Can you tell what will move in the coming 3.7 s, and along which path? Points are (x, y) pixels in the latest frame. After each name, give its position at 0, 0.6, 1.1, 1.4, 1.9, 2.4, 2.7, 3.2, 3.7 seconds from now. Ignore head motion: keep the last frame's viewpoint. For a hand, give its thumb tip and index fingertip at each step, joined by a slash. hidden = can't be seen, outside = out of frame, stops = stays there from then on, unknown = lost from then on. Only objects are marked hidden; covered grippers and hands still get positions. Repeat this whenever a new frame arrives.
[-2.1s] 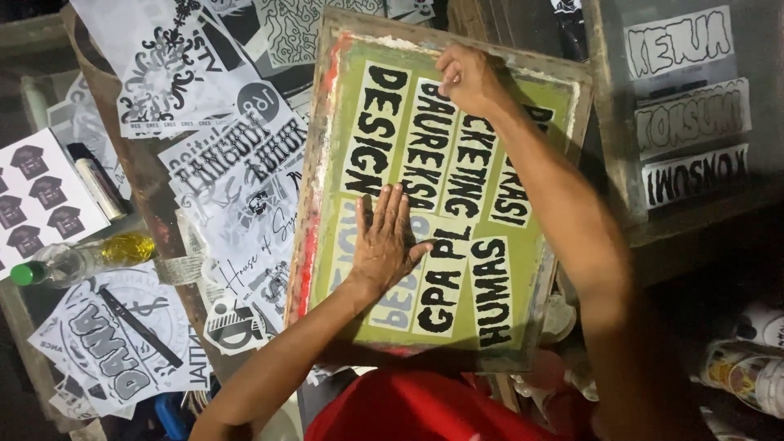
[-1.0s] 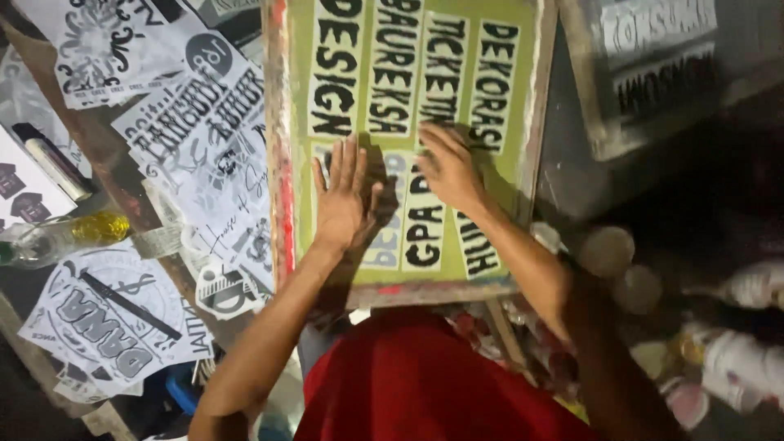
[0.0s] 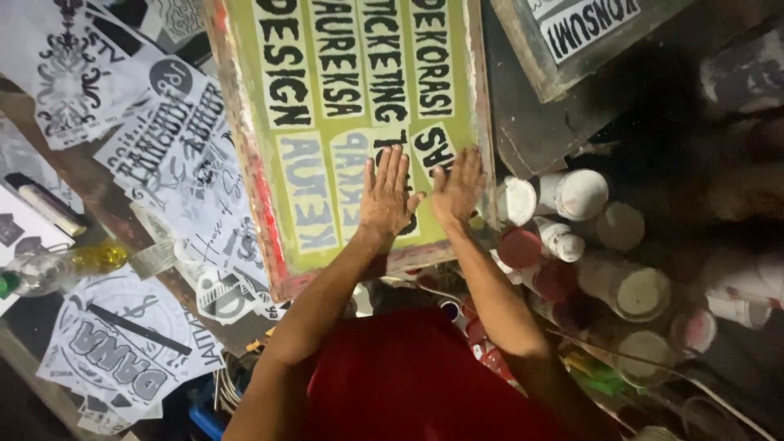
HUMAS paper strip: (442, 169) (445, 179) (461, 142) stops
GPA PL paper strip: (397, 190) (397, 190) (397, 190) (394, 183) (397, 163) (400, 183) stops
left hand: (426, 195)/(405, 157) (403, 204)/(385, 171) (331, 222)/(304, 194) (318, 229)/(288, 204) (312, 237)/(283, 212) (392, 196)/(387, 166) (389, 196)/(387, 165) (399, 214)/(396, 175) (403, 214)/(397, 175)
right hand: (441, 167)/(463, 147) (454, 172)/(459, 168) (454, 162)/(458, 164) (376, 203)/(382, 196) (402, 196)/(398, 184) (419, 196)/(422, 185) (417, 195)/(419, 186) (444, 176)/(453, 168) (446, 169)/(454, 165)

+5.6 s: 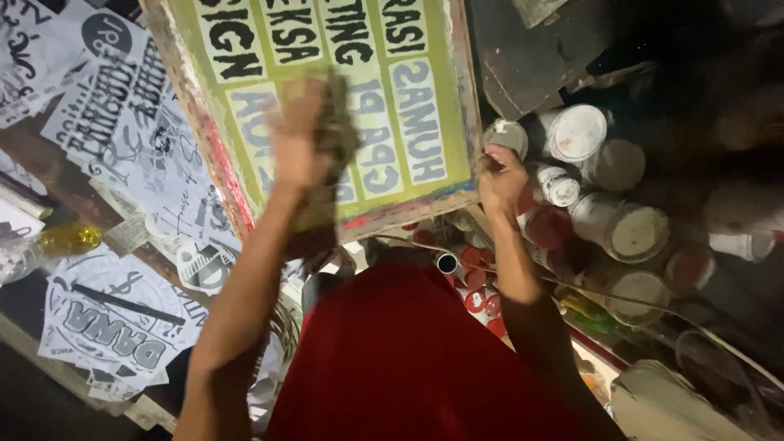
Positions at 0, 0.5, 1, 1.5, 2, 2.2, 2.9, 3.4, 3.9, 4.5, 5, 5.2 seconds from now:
DESIGN paper strip: (225, 27) (225, 27) (225, 27) (225, 27) outside outside (31, 74) (195, 3) outside (223, 7) (211, 4) (208, 2)
left hand: (322, 106)/(326, 100) (272, 193)/(267, 158) (278, 196)/(271, 162) (279, 200)/(272, 163) (266, 173)/(246, 142) (212, 82)/(184, 56) (109, 115)/(72, 89) (218, 58)/(200, 29) (224, 90)/(215, 62) (239, 106)/(229, 80) (235, 108)/(231, 80) (229, 107)/(228, 71)
right hand: (487, 160)/(484, 150) (361, 191)/(360, 183) (388, 152)/(390, 142) (251, 85)/(258, 89) (235, 61)/(229, 62) outside outside outside outside outside outside outside

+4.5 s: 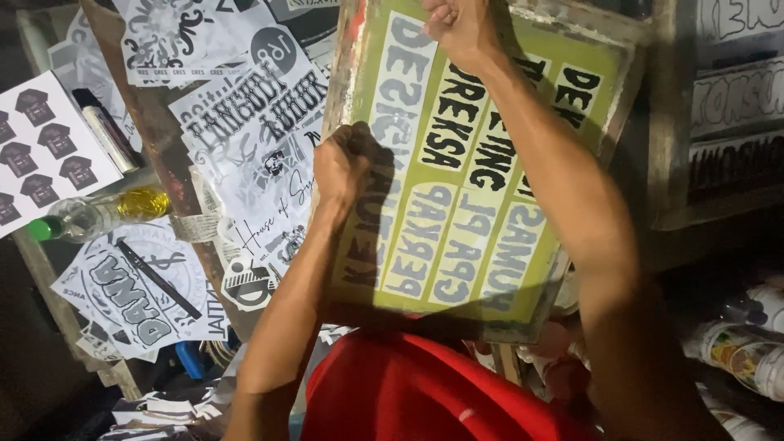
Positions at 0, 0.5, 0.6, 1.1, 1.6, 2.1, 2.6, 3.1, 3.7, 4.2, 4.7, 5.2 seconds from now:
BAUREKSA paper strip: (453, 108) (453, 108) (453, 108) (453, 108) (453, 108) (465, 90) (507, 113) (476, 103) (452, 113) (449, 112) (446, 111) (453, 109)
left hand: (357, 161)/(361, 135) (353, 162)/(364, 138) (351, 162)/(368, 133) (343, 159)/(358, 129) (383, 154)/(382, 144) (390, 168)/(389, 159) (480, 116)/(471, 82) (455, 128)/(442, 81) (408, 166)/(422, 147) (409, 163)/(410, 138) (395, 131)/(403, 127) (446, 208)/(438, 163)
right hand: (427, 16)/(429, 3) (424, 23)/(445, 28) (428, 22)/(447, 30) (425, 23)/(455, 29) (441, 163)/(434, 156) (442, 161)/(436, 156) (510, 152)/(561, 127) (521, 37)/(544, 35) (488, 74)/(503, 39) (478, 55)/(493, 44) (489, 48)/(489, 49) (445, 107)/(459, 58)

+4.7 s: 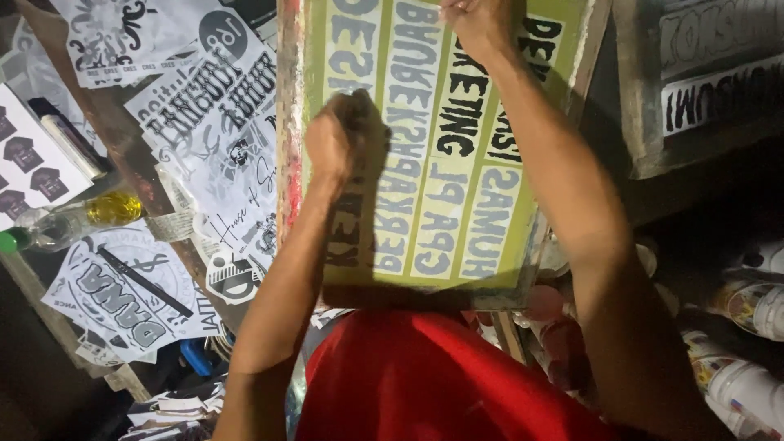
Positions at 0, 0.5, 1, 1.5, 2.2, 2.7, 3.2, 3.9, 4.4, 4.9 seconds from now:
TICKETING paper strip: (464, 89) (464, 89) (464, 89) (470, 81) (490, 87) (475, 84) (478, 83) (488, 74) (471, 82) (466, 87)
left hand: (358, 106)/(365, 101) (419, 180)/(407, 134) (425, 183)/(408, 131) (460, 200)/(448, 152) (424, 177)/(410, 149) (447, 176)/(451, 135) (446, 142)/(462, 105) (447, 128)/(444, 113) (441, 139)/(429, 105) (410, 142)/(414, 153)
right hand: (445, 7)/(444, 7) (404, 74)/(414, 20) (409, 53)/(420, 1) (434, 105)/(443, 95) (504, 88)/(510, 58) (489, 106)/(497, 91) (488, 71)/(500, 52) (507, 62)/(525, 24) (481, 65)/(501, 37) (487, 69)/(498, 41)

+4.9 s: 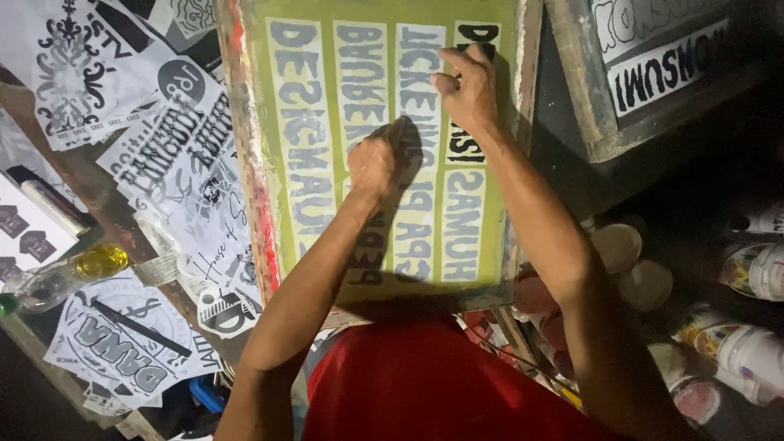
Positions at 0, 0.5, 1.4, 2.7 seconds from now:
DEKORASI paper strip: (470, 94) (470, 94) (482, 100) (494, 95)
left hand: (379, 155)/(384, 165) (379, 158)/(383, 171) (416, 150)/(415, 106) (453, 153)/(460, 118)
right hand: (436, 76)/(442, 49) (464, 81)/(465, 82) (467, 85)/(465, 78) (487, 94)/(493, 71)

